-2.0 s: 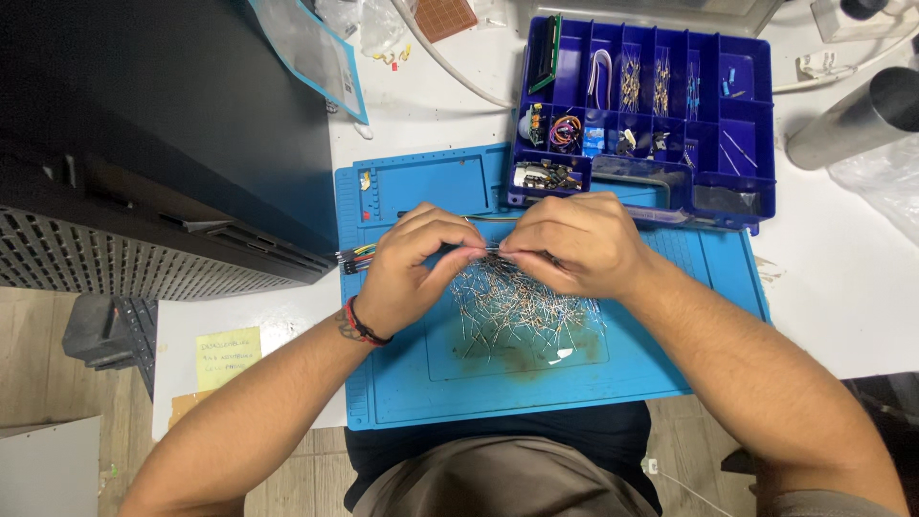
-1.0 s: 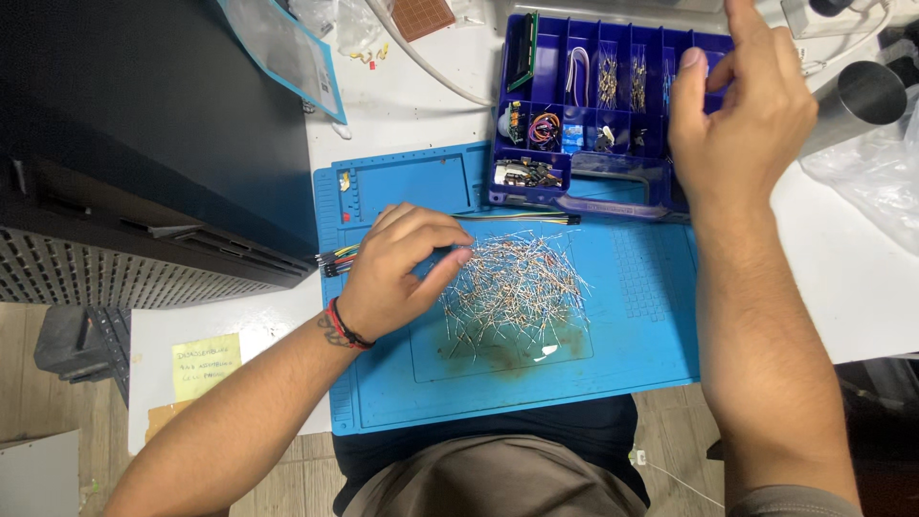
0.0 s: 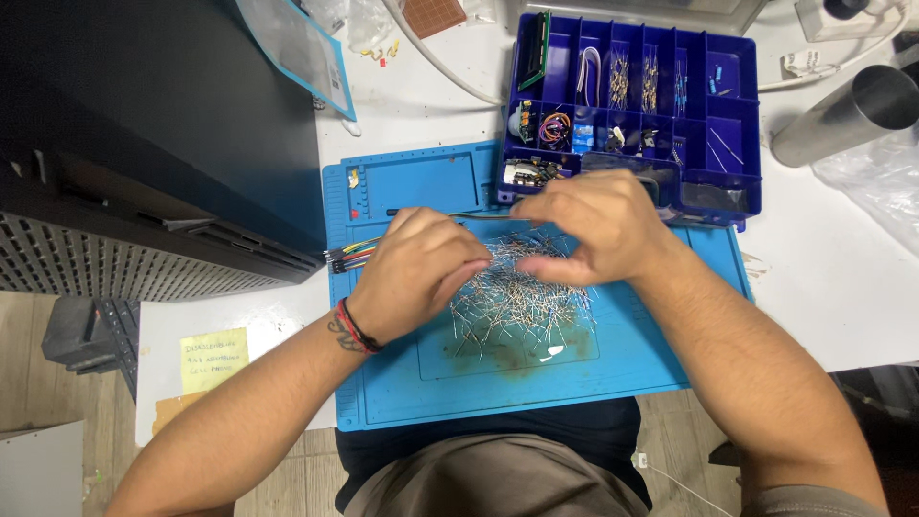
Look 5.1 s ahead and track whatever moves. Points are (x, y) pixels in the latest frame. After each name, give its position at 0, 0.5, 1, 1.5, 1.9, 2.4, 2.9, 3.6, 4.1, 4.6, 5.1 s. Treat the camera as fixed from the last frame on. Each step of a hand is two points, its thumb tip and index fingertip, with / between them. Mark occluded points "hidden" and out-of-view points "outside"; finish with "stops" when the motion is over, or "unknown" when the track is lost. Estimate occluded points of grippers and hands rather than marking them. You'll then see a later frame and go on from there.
small resistor with wire leads: hidden (484, 249) (487, 253) (482, 255) (481, 252) (480, 249) (484, 250) (483, 252) (481, 232) (643, 79) (651, 71)
left hand: (485, 267)/(486, 259) (476, 253)/(478, 248) (480, 259)/(480, 254) (477, 266)/(479, 258) (466, 248)/(468, 240) (473, 256)/(468, 244) (473, 251)/(478, 249) (478, 254)/(473, 250) (469, 242)/(463, 226) (475, 253)/(474, 241) (473, 273)/(490, 245)
right hand: (515, 267)/(512, 213) (491, 246)/(497, 243) (489, 252)/(503, 253) (491, 254)/(506, 259) (509, 243)/(520, 235) (487, 241)/(495, 244) (485, 247)/(496, 248) (487, 243)/(493, 247) (491, 222)/(493, 224) (648, 91)/(651, 69) (652, 80)/(662, 62)

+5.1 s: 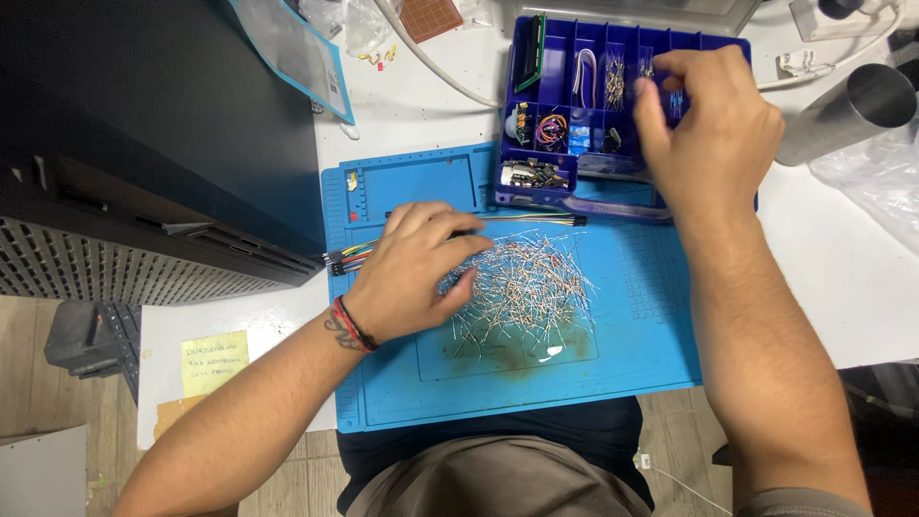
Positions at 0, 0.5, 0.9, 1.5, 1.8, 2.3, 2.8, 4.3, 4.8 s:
small resistor with wire leads: hidden hidden hidden (475, 258) (481, 240) (479, 243) (478, 245) (474, 243) (477, 250)
left hand: (472, 274)/(489, 246) (475, 275)/(475, 266) (478, 264)/(472, 260) (467, 251)/(467, 252) (453, 234)/(456, 219) (474, 247)/(477, 231) (469, 246)/(474, 244) (467, 241)/(464, 210) (471, 249)/(473, 215)
right hand: (649, 81)/(658, 63) (520, 205)/(522, 199) (488, 277)/(499, 250) (481, 254)/(488, 251) (487, 237)/(491, 239) (487, 235)/(487, 240) (484, 237)/(486, 236) (480, 232)/(487, 232) (480, 240)/(491, 240)

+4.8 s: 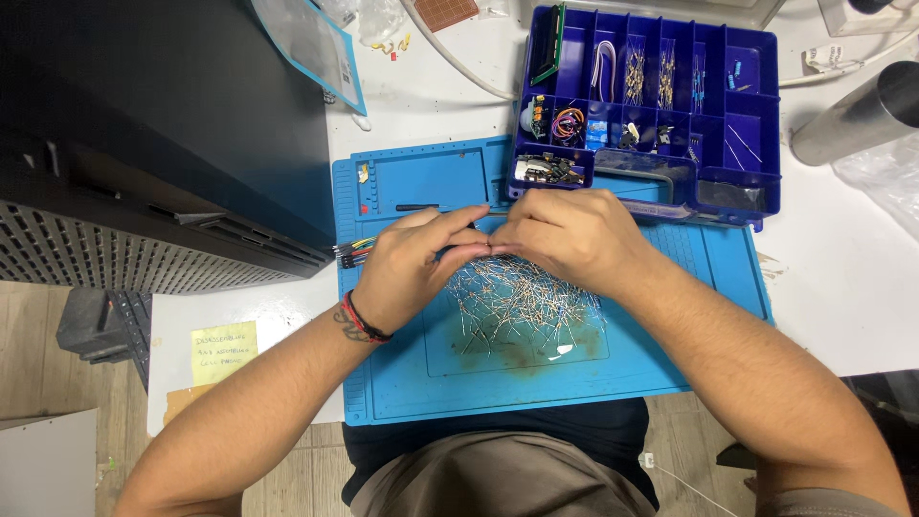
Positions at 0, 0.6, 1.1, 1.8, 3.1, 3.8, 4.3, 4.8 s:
small resistor with wire leads: (490, 246) (489, 240) (490, 239) (690, 61) hidden hidden hidden hidden
left hand: (483, 244)/(486, 210) (477, 246)/(491, 233) (471, 244)/(485, 237) (490, 256)/(487, 237) (488, 257)/(491, 251) (484, 248)/(491, 243) stops
right hand: (493, 235)/(505, 236) (492, 232)/(502, 237) (495, 226)/(504, 232) (695, 66)/(707, 76) (495, 276)/(509, 246) (499, 241)/(504, 239) stops

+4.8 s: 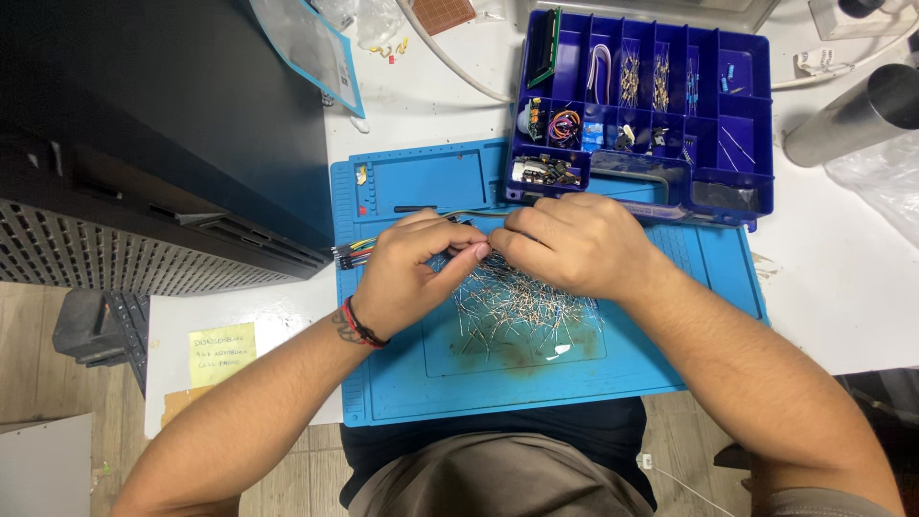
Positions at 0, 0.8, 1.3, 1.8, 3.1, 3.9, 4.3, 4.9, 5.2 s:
small resistor with wire leads: (488, 243) (501, 224) (492, 238) hidden hidden hidden hidden hidden hidden
left hand: (485, 245)/(487, 242) (470, 235)/(477, 230) (476, 240)/(485, 235) (480, 242)/(482, 222) (479, 327)/(452, 309) (271, 508)/(252, 474) (261, 510)/(240, 472) (449, 294)/(444, 270) (468, 253)/(464, 246)
right hand: (497, 236)/(505, 239) (523, 215)/(521, 215) (508, 227)/(507, 232) (690, 74)/(693, 82) (512, 225)/(557, 245) (733, 318)/(757, 338) (819, 339)/(817, 382) (508, 275)/(516, 242) (496, 260)/(505, 238)

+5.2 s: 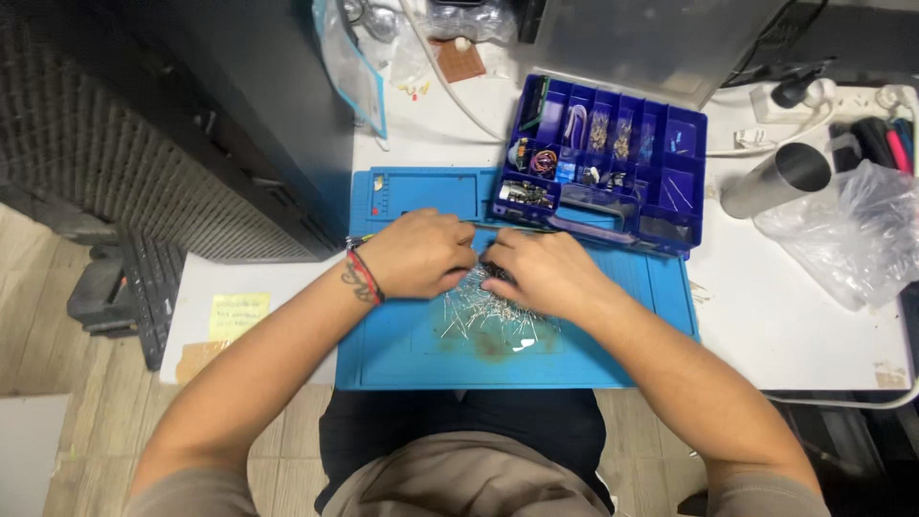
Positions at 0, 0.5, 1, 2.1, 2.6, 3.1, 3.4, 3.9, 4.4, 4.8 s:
small resistor with wire leads: hidden (494, 258) (490, 275) (494, 290) (496, 281) stops
left hand: (463, 274)/(460, 268) (484, 258)/(490, 253) (490, 275)/(487, 267) (490, 287)/(493, 285) (491, 281)/(492, 279) (485, 276)/(492, 276) (484, 277)/(491, 276) (488, 282)/(491, 281) (483, 279)/(491, 284) (483, 274)/(493, 274)
right hand: (486, 283)/(496, 265) (501, 285)/(500, 257) (495, 284)/(496, 272) (498, 288)/(500, 291) (501, 279)/(502, 274) stops

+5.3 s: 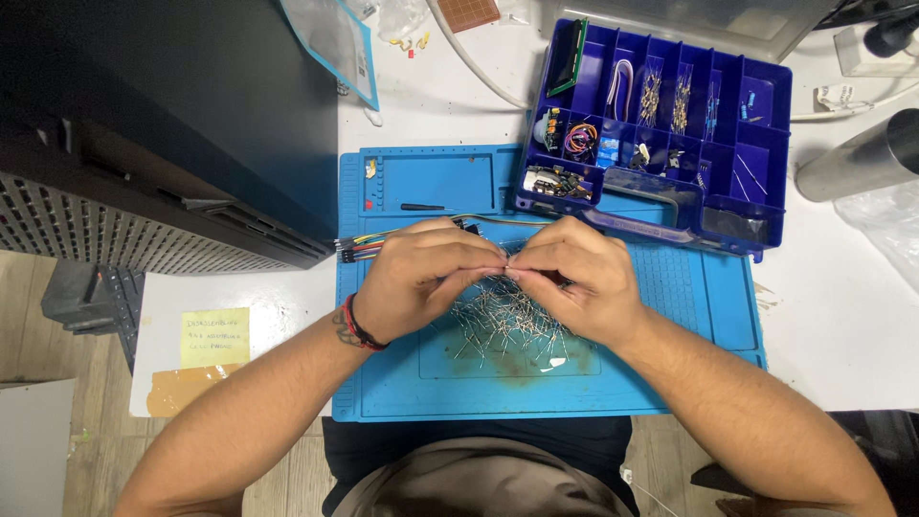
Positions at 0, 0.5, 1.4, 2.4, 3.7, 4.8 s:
small resistor with wire leads: (505, 267) (507, 264) (508, 269) (511, 265) (504, 258) (648, 149)
left hand: (493, 264)/(509, 268) (497, 261)/(511, 258) (496, 266)/(506, 269) (498, 266)/(507, 263) (492, 257)/(497, 256) (469, 227)/(470, 209)
right hand: (508, 263)/(510, 267) (511, 259)/(514, 261) (511, 266)/(517, 264) (517, 262)/(519, 260) (510, 260)/(518, 255) (671, 136)/(674, 139)

